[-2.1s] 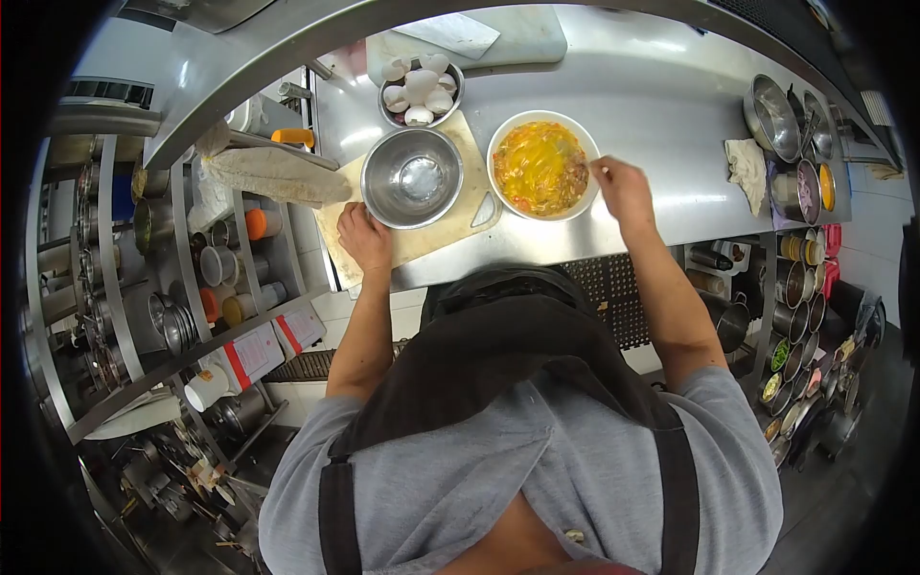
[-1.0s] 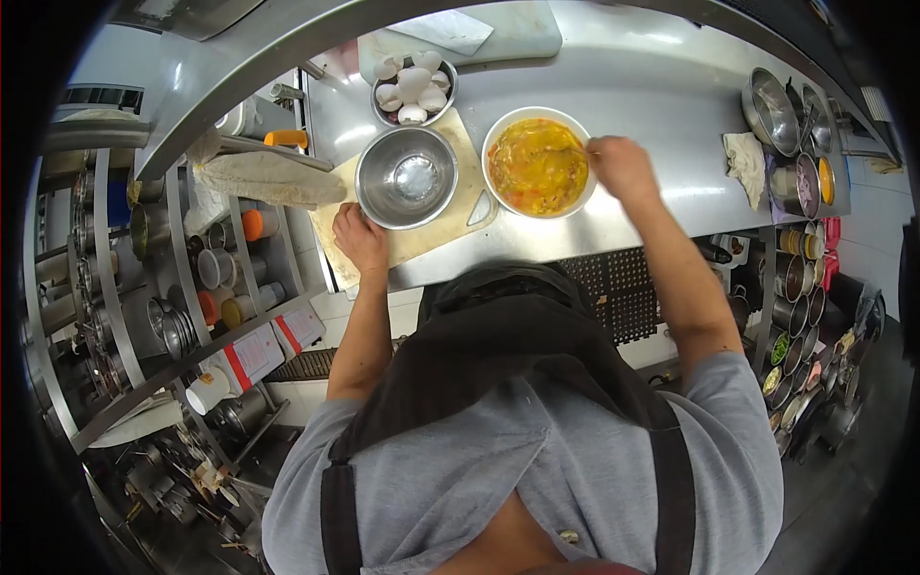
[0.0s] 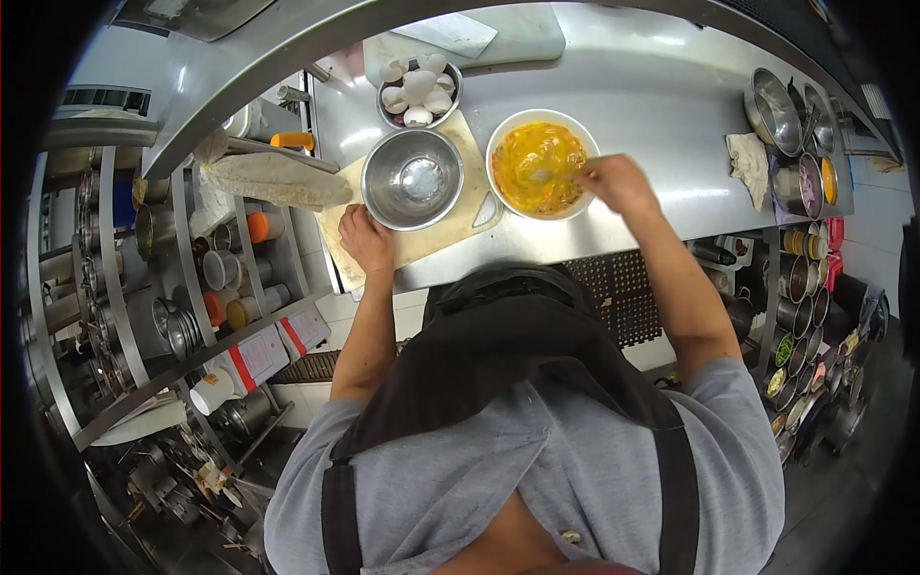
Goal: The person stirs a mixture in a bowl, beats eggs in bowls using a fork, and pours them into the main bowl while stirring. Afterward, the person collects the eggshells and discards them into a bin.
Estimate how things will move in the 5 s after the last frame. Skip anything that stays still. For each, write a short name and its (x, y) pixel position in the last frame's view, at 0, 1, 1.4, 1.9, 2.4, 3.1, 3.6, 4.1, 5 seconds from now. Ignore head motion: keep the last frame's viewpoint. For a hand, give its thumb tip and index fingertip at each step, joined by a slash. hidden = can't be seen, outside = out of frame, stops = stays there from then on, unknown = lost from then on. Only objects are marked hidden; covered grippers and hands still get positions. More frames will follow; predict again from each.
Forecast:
metal fork: (562, 174) (582, 169) (559, 194) (563, 177) (586, 158) (548, 166) (583, 191) (554, 192) (584, 162)
right hand: (587, 176)/(585, 177) (598, 172)/(598, 173) (574, 197)/(575, 195) (574, 193)/(572, 190) (597, 166)/(594, 161) (571, 171)/(574, 168) (606, 195)/(604, 194) (567, 199)/(568, 196) (598, 164)/(600, 165)

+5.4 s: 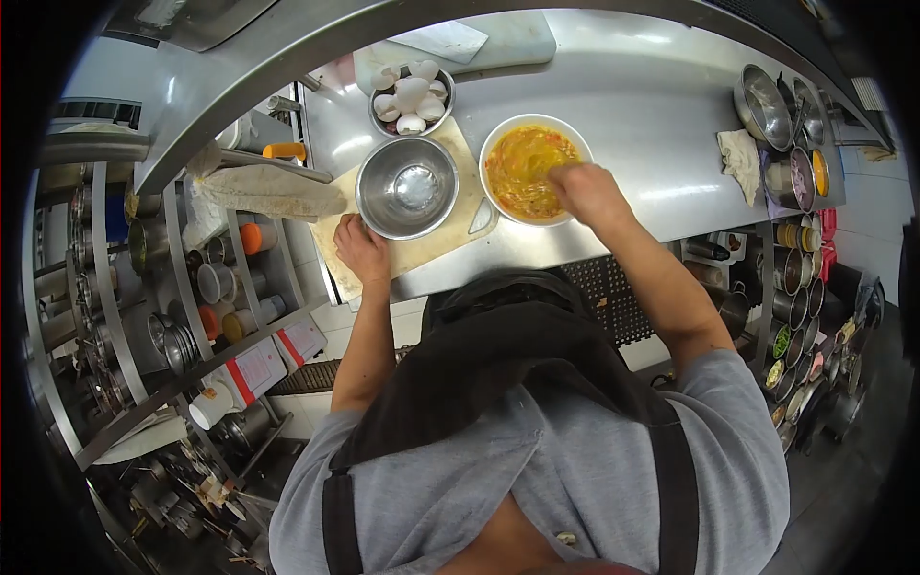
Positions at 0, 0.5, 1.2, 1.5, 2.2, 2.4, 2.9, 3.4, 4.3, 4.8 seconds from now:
metal fork: (543, 180) (563, 165) (552, 191) (569, 165) (565, 191) (548, 162) (565, 161) (529, 194) (553, 168) (580, 181)
right hand: (559, 185)/(557, 181) (571, 175)/(573, 176) (564, 199)/(567, 196) (573, 182)/(572, 181) (580, 191)/(583, 192) (568, 170)/(568, 171) (577, 173)/(575, 171) (568, 202)/(560, 197) (565, 174)/(567, 175) (592, 188)/(594, 182)

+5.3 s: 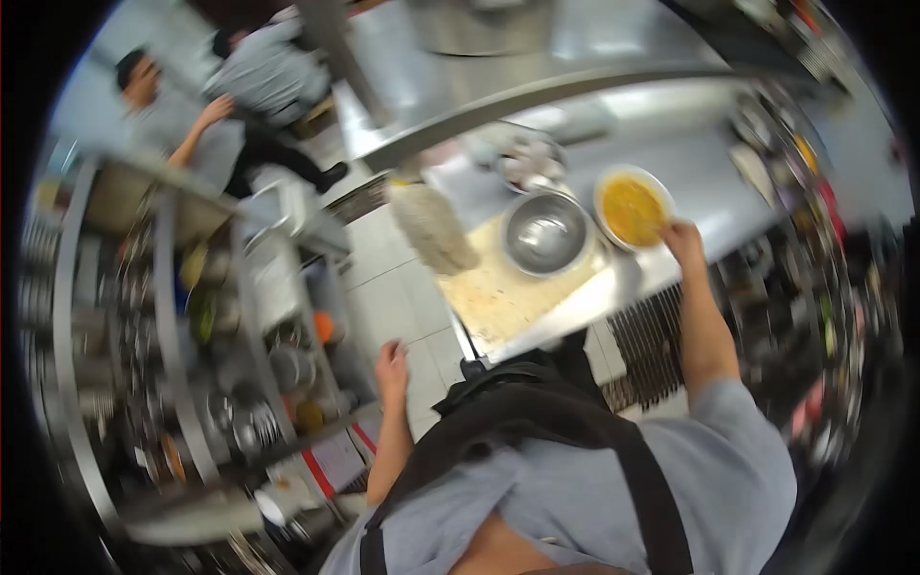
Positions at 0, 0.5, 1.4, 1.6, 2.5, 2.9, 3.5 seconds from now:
metal fork: (658, 227) (640, 230) (634, 234) (634, 234) hidden hidden hidden
left hand: (400, 349)/(398, 343) (393, 423)/(392, 421) (336, 344)/(337, 341) (318, 330)/(318, 329) (310, 266)/(311, 270) (316, 160)/(317, 166) (324, 55)/(327, 56)
right hand: (661, 229)/(665, 230) (648, 230)/(651, 227) (603, 293)/(616, 288) (456, 271)/(477, 257) (363, 140)/(375, 158) (358, 102)/(368, 110) (350, 52)/(358, 56)

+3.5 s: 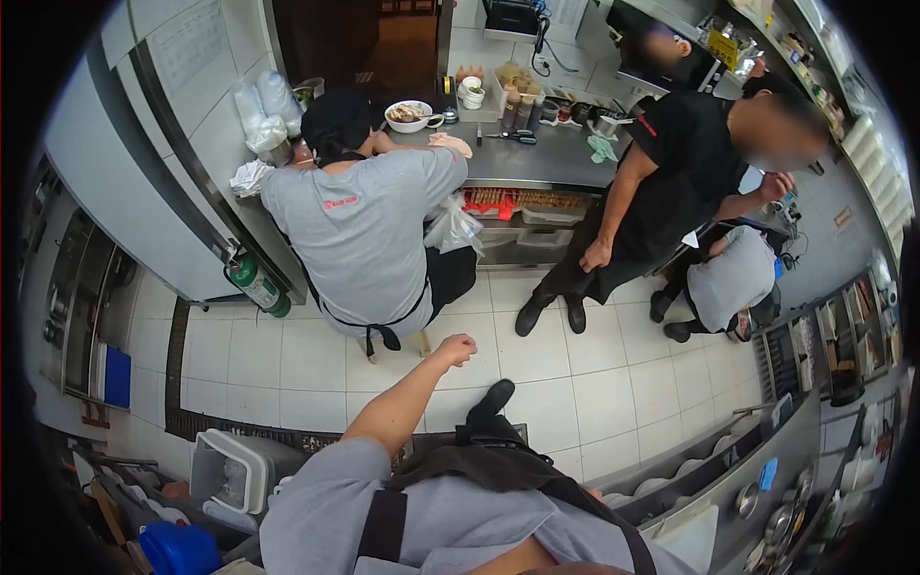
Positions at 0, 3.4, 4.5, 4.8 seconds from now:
pinch of chopped green onions: hidden hidden (579, 100) (551, 152)
left hand: (475, 350)/(475, 348) (549, 88)/(544, 91) (576, 95)/(575, 95) (551, 155)/(554, 153)

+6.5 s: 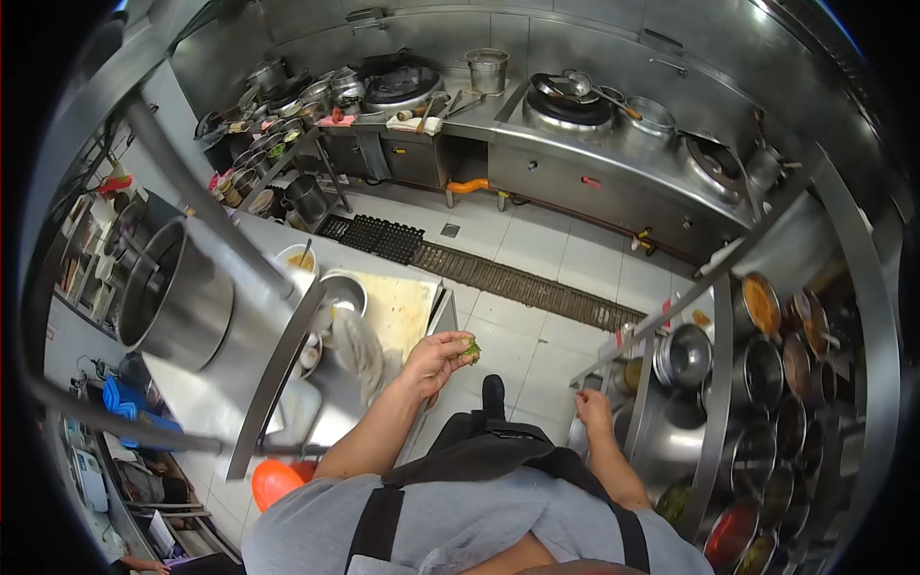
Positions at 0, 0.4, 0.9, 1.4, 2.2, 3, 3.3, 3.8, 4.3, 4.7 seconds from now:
metal fork: (306, 250) (306, 250) (306, 250) (306, 250) (293, 251) (280, 253) (279, 259) (292, 258) (290, 260) (285, 255)
pinch of chopped green onions: (471, 351) (463, 213) (354, 171) (286, 248) (269, 247) (269, 231) stops
left hand: (466, 341)/(470, 337) (459, 219)/(462, 219) (346, 186)/(344, 188) (274, 266)/(273, 265) (278, 267)/(268, 258) (259, 259)/(254, 261) (274, 270)/(265, 267) (279, 267)/(267, 264) (309, 252)/(299, 258) (273, 244)/(265, 249)
right hand: (578, 396)/(579, 393) (600, 351)/(601, 358) (557, 211)/(559, 216) (450, 167)/(453, 170) (293, 236)/(292, 241) (278, 241)/(278, 243) (277, 237)/(278, 240) (287, 245)/(287, 249) stops

